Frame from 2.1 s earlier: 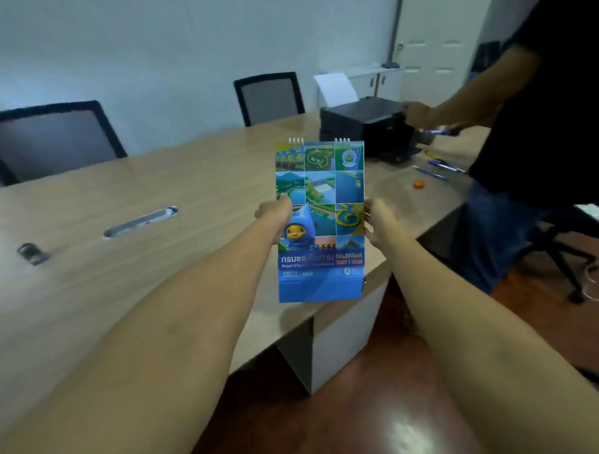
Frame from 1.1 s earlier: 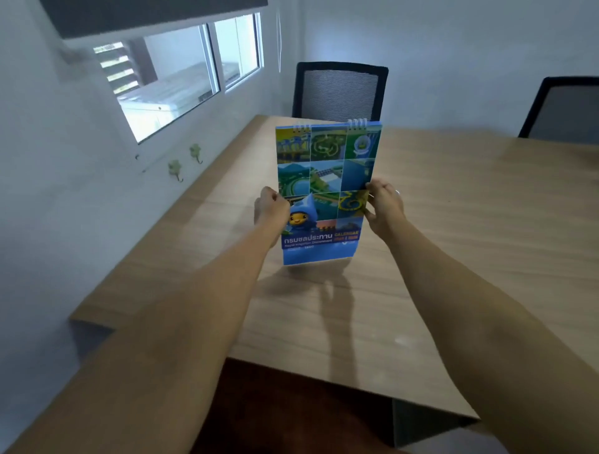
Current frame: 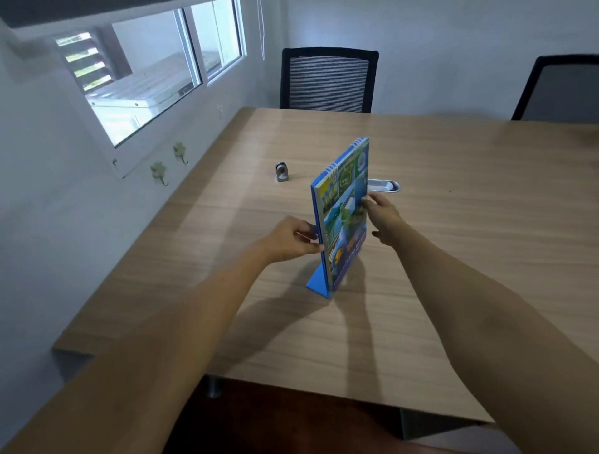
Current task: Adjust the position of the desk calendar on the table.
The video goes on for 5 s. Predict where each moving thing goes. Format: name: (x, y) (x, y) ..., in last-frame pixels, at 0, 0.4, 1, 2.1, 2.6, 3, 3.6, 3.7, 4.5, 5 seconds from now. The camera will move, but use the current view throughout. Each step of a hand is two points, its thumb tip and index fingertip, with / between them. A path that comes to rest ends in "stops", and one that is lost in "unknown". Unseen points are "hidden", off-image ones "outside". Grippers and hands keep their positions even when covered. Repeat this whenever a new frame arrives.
blue spiral-bound desk calendar: (341, 217) (348, 214) (355, 213) (354, 210) stops
left hand: (321, 247)/(319, 238) (336, 242)/(334, 234) (340, 242)/(346, 230) (352, 234)/(354, 189) (360, 225)/(353, 144) (352, 207)/(368, 153) (354, 209)/(368, 160) (353, 209)/(365, 160) (357, 208)/(365, 157) (357, 207)/(360, 162)
right hand: (362, 197)/(363, 191) (345, 263)/(355, 234) (339, 264)/(357, 218) (346, 261)/(354, 214) (344, 259)/(356, 208) (344, 258)/(354, 206) (345, 258)/(355, 206) (344, 258)/(355, 205) (344, 258)/(355, 204) (342, 253)/(355, 205)

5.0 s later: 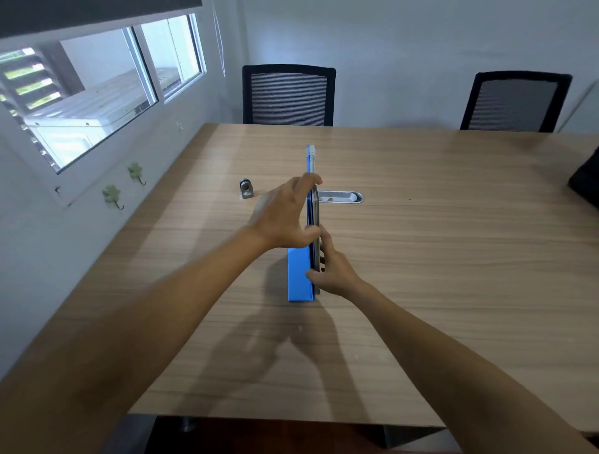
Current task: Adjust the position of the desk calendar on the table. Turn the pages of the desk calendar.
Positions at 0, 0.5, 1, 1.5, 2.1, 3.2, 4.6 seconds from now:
left hand: (315, 225)/(315, 181) (311, 210)/(308, 171) (308, 192)/(302, 154) (305, 190)/(300, 151) (306, 186)/(302, 146) (294, 228)/(302, 180) (312, 240)/(283, 233)
right hand: (307, 271)/(316, 221) (312, 264)/(317, 218) (311, 252)/(316, 203) (315, 249)/(318, 201) (317, 244)/(321, 196) (310, 275)/(317, 223) (356, 190)/(337, 200)

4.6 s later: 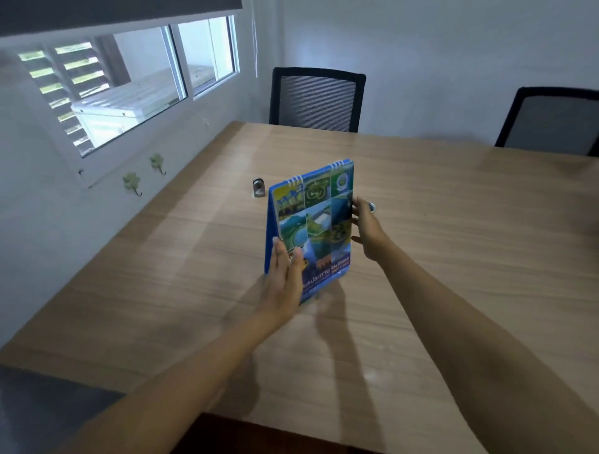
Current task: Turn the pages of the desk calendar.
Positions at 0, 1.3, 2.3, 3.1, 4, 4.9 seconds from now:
blue spiral-bound desk calendar: (314, 230) (317, 241) (310, 244) (314, 245) (316, 234) (314, 245)
left hand: (300, 246)/(278, 235) (268, 227)/(276, 235) (260, 238)/(267, 237) (244, 203)/(275, 235) (294, 165)/(277, 161) (264, 223)/(272, 219)
right hand: (357, 199)/(337, 207) (351, 242)/(360, 250) (400, 143)/(364, 133) (381, 210)/(356, 238) (361, 190)/(385, 177) (364, 226)/(376, 223)

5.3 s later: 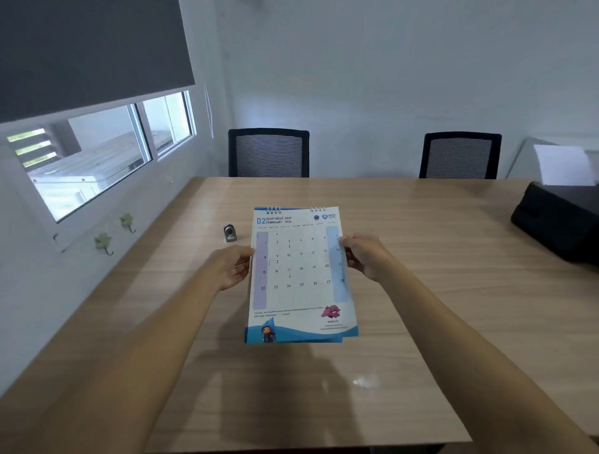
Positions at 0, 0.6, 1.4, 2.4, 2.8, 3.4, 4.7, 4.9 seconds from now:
blue spiral-bound desk calendar: (299, 271) (294, 268) (297, 271) (295, 261) (296, 266) (295, 258) (296, 269) (296, 272)
left hand: (257, 254)/(255, 253) (256, 254)/(258, 252) (253, 251)/(256, 250) (264, 232)/(255, 220) (260, 252)/(268, 251) (247, 197)/(258, 198) (256, 257)/(258, 258) (258, 257)/(259, 258)
right hand: (340, 241)/(340, 244) (319, 192)/(312, 181) (334, 225)/(325, 236) (333, 233)/(338, 221) (327, 251)/(321, 250) (337, 199)/(326, 200) (328, 247)/(333, 246) (330, 246)/(334, 249)

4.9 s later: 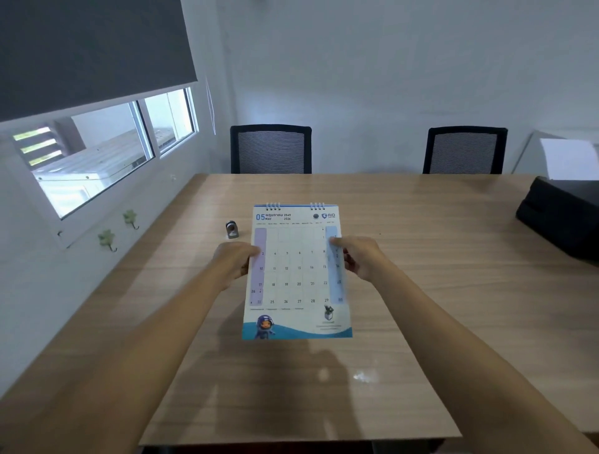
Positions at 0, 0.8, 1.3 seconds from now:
blue spiral-bound desk calendar: (297, 268) (295, 256) (295, 256)
left hand: (258, 252)/(259, 254) (270, 230)/(262, 199) (283, 283)/(262, 252)
right hand: (330, 242)/(334, 244) (321, 220)/(325, 197) (314, 278)/(328, 254)

